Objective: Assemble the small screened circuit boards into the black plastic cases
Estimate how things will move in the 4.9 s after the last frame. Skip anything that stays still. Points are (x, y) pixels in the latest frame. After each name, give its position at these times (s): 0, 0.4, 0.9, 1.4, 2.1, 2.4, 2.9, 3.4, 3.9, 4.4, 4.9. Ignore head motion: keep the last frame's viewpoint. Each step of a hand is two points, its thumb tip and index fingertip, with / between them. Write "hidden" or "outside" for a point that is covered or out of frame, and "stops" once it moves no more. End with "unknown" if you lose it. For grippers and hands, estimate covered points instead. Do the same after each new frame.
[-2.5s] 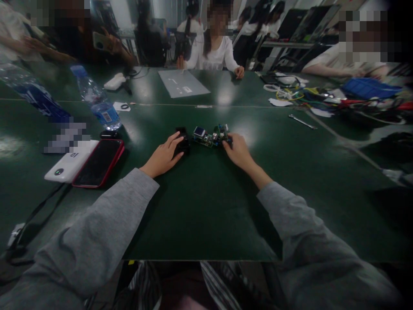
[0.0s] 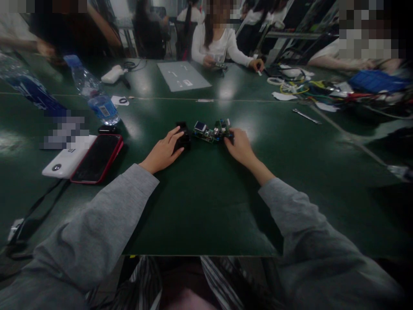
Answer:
green circuit board: (223, 127) (223, 127) (223, 127) (221, 129) (221, 129) (221, 130) (222, 131) (225, 132) (217, 134) (217, 134) (227, 130)
right hand: (226, 139)/(226, 131) (226, 139)/(226, 130) (226, 139)/(225, 131) (224, 139)/(223, 132) (224, 139)/(224, 132) (222, 140)/(224, 132) (221, 141)/(225, 134) (229, 138)/(230, 133) (223, 141)/(219, 134) (224, 141)/(220, 136) (234, 136)/(233, 132)

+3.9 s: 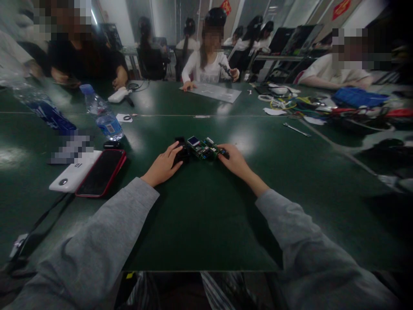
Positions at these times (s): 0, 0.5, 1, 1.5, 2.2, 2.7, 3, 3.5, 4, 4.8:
green circuit board: (214, 148) (213, 147) (222, 144) (222, 144) (221, 141) (221, 141) (221, 141) (221, 141) (221, 141) (223, 147)
circuit board with small screen: (197, 147) (197, 147) (197, 147) (197, 147) (197, 147) (207, 150) (204, 152) stops
right hand: (219, 155)/(216, 148) (220, 154)/(216, 149) (230, 149)/(228, 146) (223, 151)/(227, 138) (206, 162)/(203, 149) (205, 165)/(207, 155) (206, 166)/(208, 156) (209, 163)/(212, 154) (215, 154)/(215, 147) (230, 150)/(233, 145)

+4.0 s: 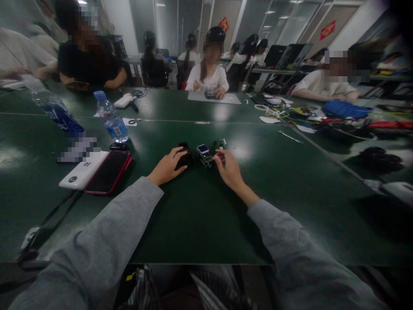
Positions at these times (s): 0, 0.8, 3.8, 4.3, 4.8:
right hand: (216, 157)/(215, 151) (229, 154)/(232, 149) unknown

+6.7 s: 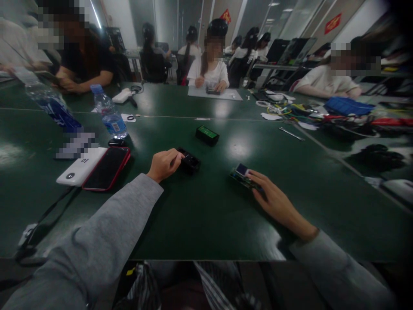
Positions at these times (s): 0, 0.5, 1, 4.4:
circuit board with small screen: (245, 176) (298, 185) (389, 202) hidden
open black plastic case: (188, 160) (190, 161) (188, 160) (319, 188)

